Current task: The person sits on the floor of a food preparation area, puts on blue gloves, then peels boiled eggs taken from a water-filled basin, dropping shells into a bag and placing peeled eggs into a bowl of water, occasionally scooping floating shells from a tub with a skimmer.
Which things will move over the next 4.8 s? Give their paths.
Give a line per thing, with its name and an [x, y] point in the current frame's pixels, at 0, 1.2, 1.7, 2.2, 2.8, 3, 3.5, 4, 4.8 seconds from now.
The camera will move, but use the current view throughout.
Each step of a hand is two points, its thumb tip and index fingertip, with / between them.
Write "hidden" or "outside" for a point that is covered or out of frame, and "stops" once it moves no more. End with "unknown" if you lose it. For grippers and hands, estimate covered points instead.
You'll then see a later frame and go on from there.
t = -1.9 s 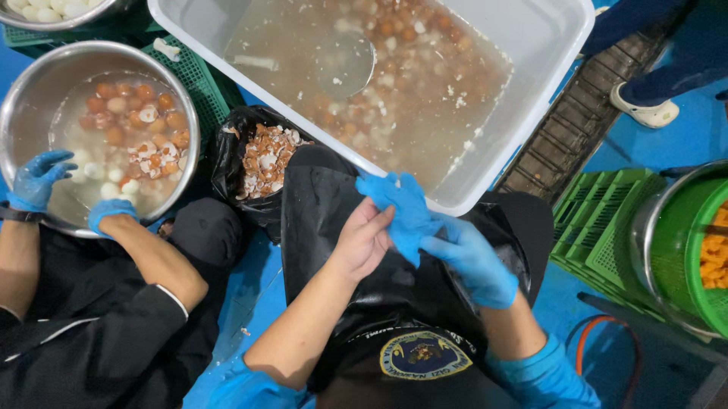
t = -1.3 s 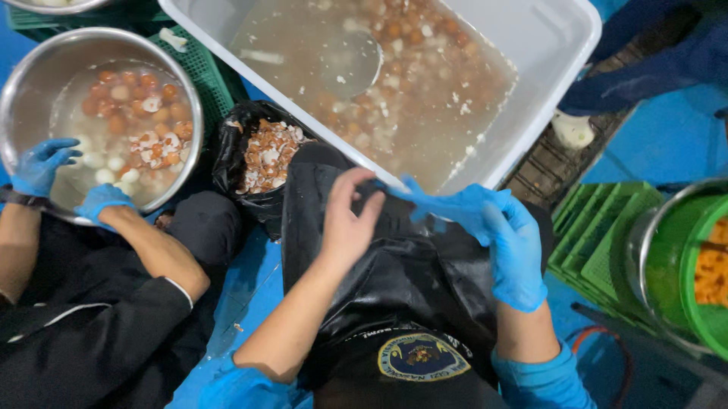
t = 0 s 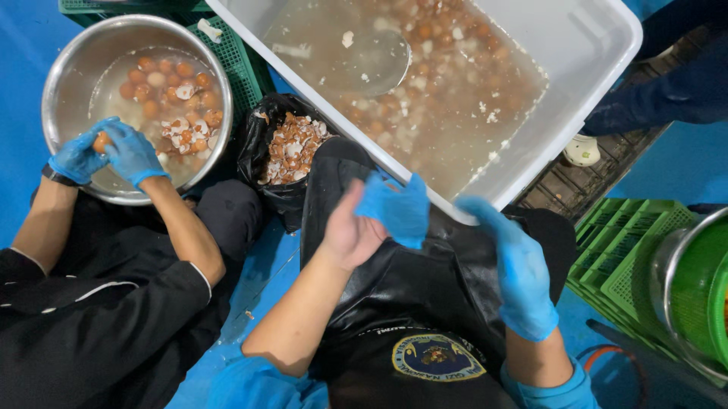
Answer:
left hand: [356, 174]/[399, 180] [433, 238]/[440, 212] [427, 229]/[429, 203] [434, 235]/[441, 226] [407, 209]/[426, 204] [397, 210]/[418, 186] [387, 200]/[389, 160] [385, 169]/[412, 157] [390, 157]/[453, 126]
right hand: [496, 232]/[475, 204] [445, 243]/[445, 228] [473, 227]/[470, 223] [449, 236]/[456, 228] [425, 252]/[428, 245] [417, 254]/[418, 249] [396, 266]/[399, 256] [371, 296]/[376, 281] [403, 291]/[407, 277]

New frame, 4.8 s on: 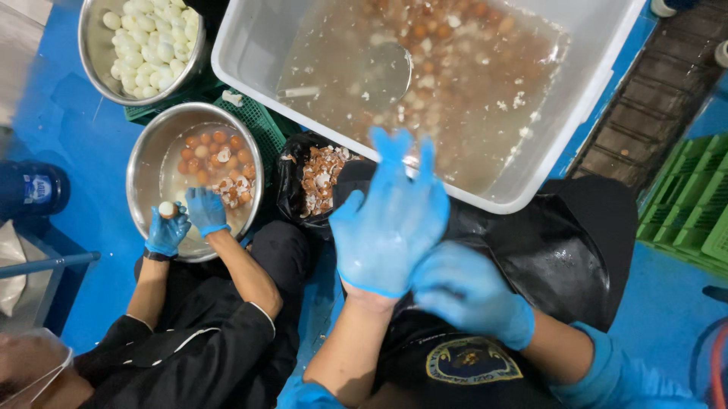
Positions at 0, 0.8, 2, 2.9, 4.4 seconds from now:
left hand: [359, 183]/[416, 136] [460, 223]/[456, 186] [378, 193]/[460, 166] [472, 213]/[444, 168] [392, 192]/[463, 171]
right hand: [421, 302]/[419, 289] [456, 266]/[466, 250] [489, 236]/[475, 225] [455, 247]/[455, 235] [425, 258]/[429, 243]

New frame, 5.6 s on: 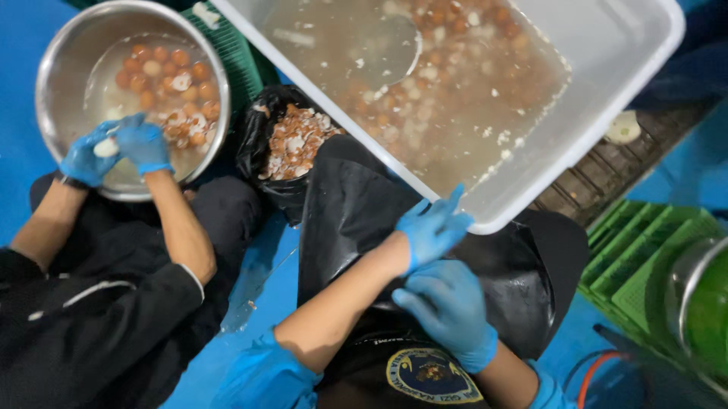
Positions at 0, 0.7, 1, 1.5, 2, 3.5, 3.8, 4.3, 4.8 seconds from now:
left hand: [466, 233]/[470, 205] [450, 228]/[445, 194] [457, 239]/[453, 194] [443, 188]/[462, 179] [443, 196]/[453, 187] [389, 173]/[436, 159] [328, 181]/[423, 143] [400, 167]/[410, 159] [318, 183]/[330, 195]
right hand: [399, 289]/[413, 281] [422, 262]/[423, 255] [390, 267]/[395, 263] [408, 245]/[414, 230] [413, 238]/[415, 228] [401, 278]/[399, 275] [390, 291]/[389, 282] [444, 206]/[440, 182] [369, 149]/[365, 132]

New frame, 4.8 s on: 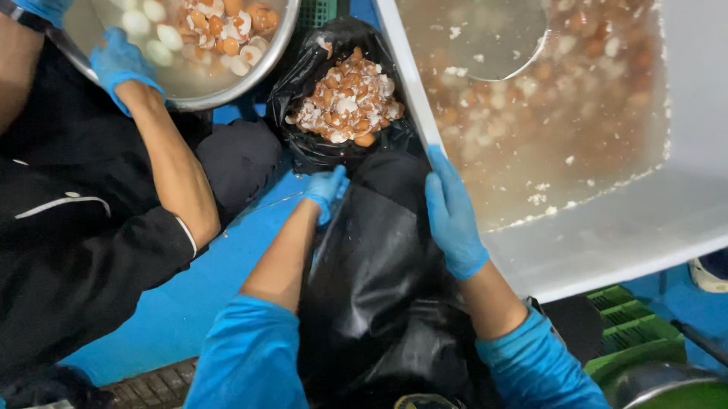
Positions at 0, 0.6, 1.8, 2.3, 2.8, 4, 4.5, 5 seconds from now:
left hand: [349, 157]/[355, 175] [384, 148]/[381, 167] [370, 92]/[362, 91] unknown
right hand: [440, 179]/[443, 153] [466, 178]/[475, 159] [453, 159]/[477, 132] [453, 183]/[476, 161] [455, 160]/[485, 135] [472, 167]/[493, 152] [433, 175]/[430, 171] [445, 164]/[437, 159]

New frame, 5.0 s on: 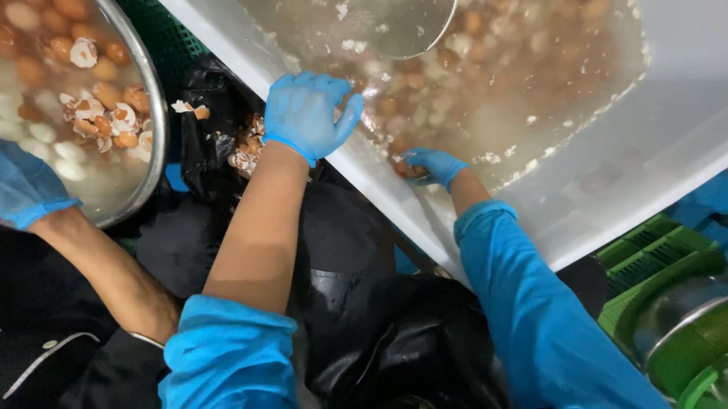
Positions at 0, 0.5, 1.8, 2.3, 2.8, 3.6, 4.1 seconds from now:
brown boiled egg: [406, 169] hidden [418, 179] [446, 175] [459, 189] [518, 217] [510, 198]
left hand: [357, 98]/[345, 91] [357, 100]/[342, 98] [423, 141]/[403, 132] [465, 189]/[466, 156] [468, 207]/[460, 184] [522, 231]/[525, 198] [501, 203]/[501, 179]
right hand: [398, 160]/[390, 154] [374, 138]/[383, 110] [418, 159]/[394, 160] [434, 206]/[452, 149] [490, 213]/[499, 182] [510, 232]/[525, 193] [504, 212]/[525, 182]

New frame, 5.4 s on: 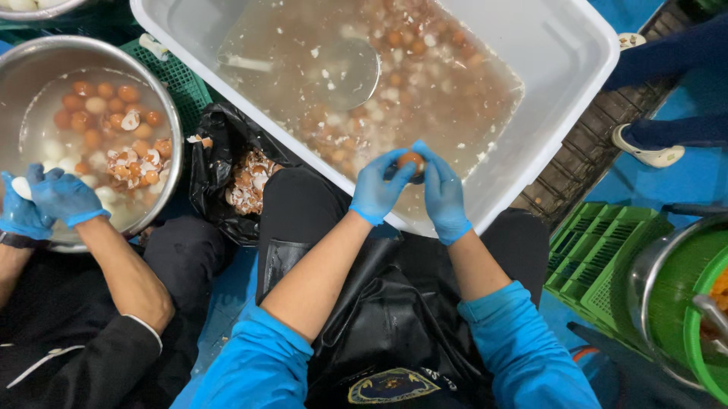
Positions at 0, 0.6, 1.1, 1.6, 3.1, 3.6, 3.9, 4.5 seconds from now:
brown boiled egg: [411, 164] [328, 138] [218, 186] [222, 181] [223, 177] [208, 187] stops
left hand: [412, 168]/[407, 153] [334, 141]/[327, 122] [223, 184]/[222, 179] [222, 179]/[222, 174] [216, 183]/[213, 169] [202, 191]/[198, 175] [203, 184]/[208, 174] [220, 182]/[208, 173]
right hand: [431, 165]/[421, 148] [347, 135]/[335, 119] [221, 180]/[206, 167] [224, 166]/[215, 166] [219, 153]/[217, 161] [205, 180]/[194, 160] [202, 179]/[201, 168] [209, 169]/[203, 163]

